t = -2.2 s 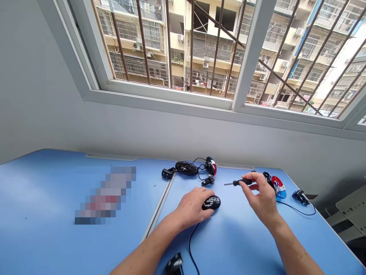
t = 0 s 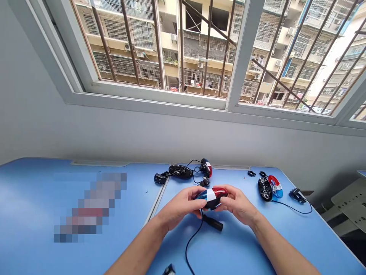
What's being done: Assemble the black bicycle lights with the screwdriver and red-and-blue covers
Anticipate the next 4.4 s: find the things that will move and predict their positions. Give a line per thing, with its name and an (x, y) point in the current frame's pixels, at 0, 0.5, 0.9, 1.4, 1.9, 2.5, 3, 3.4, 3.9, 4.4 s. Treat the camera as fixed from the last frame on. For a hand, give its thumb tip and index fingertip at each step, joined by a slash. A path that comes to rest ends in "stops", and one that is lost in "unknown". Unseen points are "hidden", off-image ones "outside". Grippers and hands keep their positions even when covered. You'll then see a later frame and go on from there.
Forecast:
red-white-and-blue light cover: (211, 194) (210, 195) (208, 190) (205, 186) (204, 185) (206, 187) (208, 187) (208, 188) (209, 194) (221, 183)
left hand: (211, 204)/(214, 198) (211, 204)/(213, 193) (212, 197)/(213, 190) (210, 190)/(212, 187) (209, 187)/(210, 190) (208, 185)/(210, 195) (209, 188)/(213, 194) (210, 188)/(213, 196) (211, 189)/(213, 198) (211, 203)/(210, 198)
right hand: (219, 200)/(213, 190) (217, 206)/(213, 191) (217, 208)/(211, 189) (216, 214)/(211, 194) (218, 214)/(212, 198) (218, 216)/(213, 197) (216, 217)/(213, 200) (221, 200)/(220, 177) (223, 194)/(214, 190) (231, 184)/(228, 188)

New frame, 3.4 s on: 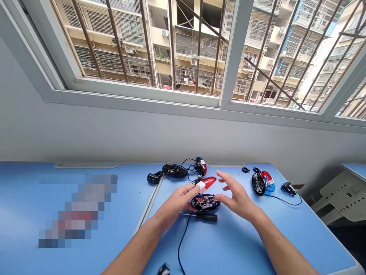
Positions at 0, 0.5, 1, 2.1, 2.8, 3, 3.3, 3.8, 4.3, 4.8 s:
black bicycle light body with cable: (205, 202) (205, 202) (207, 204) (207, 203) (207, 203) (207, 204) (207, 204) (208, 196) (210, 194) (217, 195)
red-white-and-blue light cover: (202, 186) (203, 192) (215, 180) (232, 173) (235, 171) stops
left hand: (203, 185)/(207, 193) (205, 186)/(207, 195) (205, 200)/(204, 196) (205, 210)/(208, 199) (206, 211)/(208, 198) (206, 213)/(208, 196) (206, 213)/(209, 197) (206, 205)/(209, 192) (207, 202)/(209, 187) (211, 205)/(213, 188)
right hand: (216, 196)/(214, 174) (217, 191)/(209, 187) (225, 181)/(223, 185) (231, 179)/(233, 176) (239, 180)/(234, 176) (239, 179)/(235, 176) (238, 178)/(234, 177) (223, 176)/(215, 183) (219, 184)/(210, 187) (209, 193)/(203, 193)

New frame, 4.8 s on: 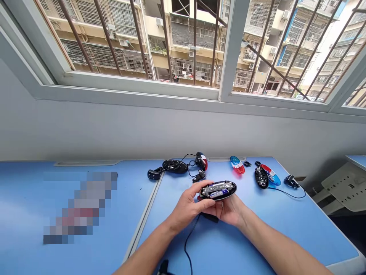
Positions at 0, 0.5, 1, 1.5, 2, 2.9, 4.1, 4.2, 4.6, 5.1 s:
black bicycle light body with cable: (218, 190) (206, 177) (202, 177) (200, 176) (202, 178) (206, 186) (219, 194) (219, 195) stops
small silver screw: hidden hidden (217, 193) (228, 193) (229, 193) hidden hidden hidden hidden hidden
left hand: (212, 201)/(214, 183) (201, 178)/(209, 181) (195, 177)/(204, 183) (196, 175)/(202, 181) (200, 177)/(205, 182) (209, 189)/(206, 187) (203, 200)/(209, 192) (204, 199)/(208, 192) (206, 196)/(209, 197) (205, 196)/(207, 196)
right hand: (210, 188)/(204, 188) (214, 184)/(205, 197) (220, 196)/(218, 195) (228, 183)/(222, 181) (234, 195)/(232, 198) (233, 166)/(234, 162) (222, 201)/(219, 191) (222, 201)/(219, 191) stops

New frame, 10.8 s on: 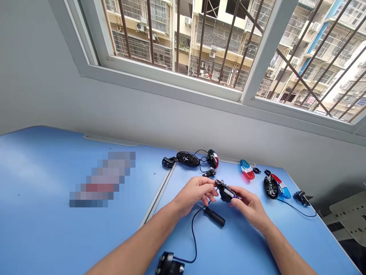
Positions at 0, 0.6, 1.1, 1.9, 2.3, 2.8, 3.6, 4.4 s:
small silver screw: hidden hidden (209, 179) (218, 192) (225, 200) (244, 181) hidden hidden
left hand: (217, 189)/(219, 191) (217, 189)/(215, 194) (211, 183)/(210, 186) (216, 191)/(220, 197) (217, 198)/(223, 205) (214, 198)/(223, 184) (213, 198)/(221, 186) (211, 202)/(220, 184)
right hand: (231, 199)/(226, 188) (231, 200)/(224, 190) (229, 201)/(226, 189) (228, 201)/(227, 186) (228, 202)/(225, 200) (246, 182)/(243, 185) (245, 163)/(246, 160) (227, 208)/(225, 190)

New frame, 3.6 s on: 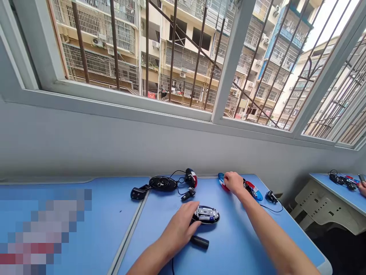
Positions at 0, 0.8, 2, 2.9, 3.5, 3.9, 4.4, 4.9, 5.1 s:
black bicycle light body with cable: (205, 215) (204, 216) (204, 219) (204, 221) (204, 224) (204, 225) (202, 218) (206, 214) (206, 212)
left hand: (195, 222)/(203, 206) (194, 227)/(201, 205) (193, 232)/(200, 212) (198, 235)/(201, 212) (196, 235)/(202, 218) (194, 236)/(203, 214) (197, 233)/(199, 219) (196, 242)/(210, 209) (194, 238)/(209, 207)
right hand: (223, 177)/(224, 173) (210, 228)/(207, 209) (211, 232)/(209, 216) (210, 232)/(208, 215) (208, 242)/(206, 213) (211, 239)/(205, 217) (214, 218)/(212, 209) (212, 219)/(210, 205) (208, 227)/(207, 207)

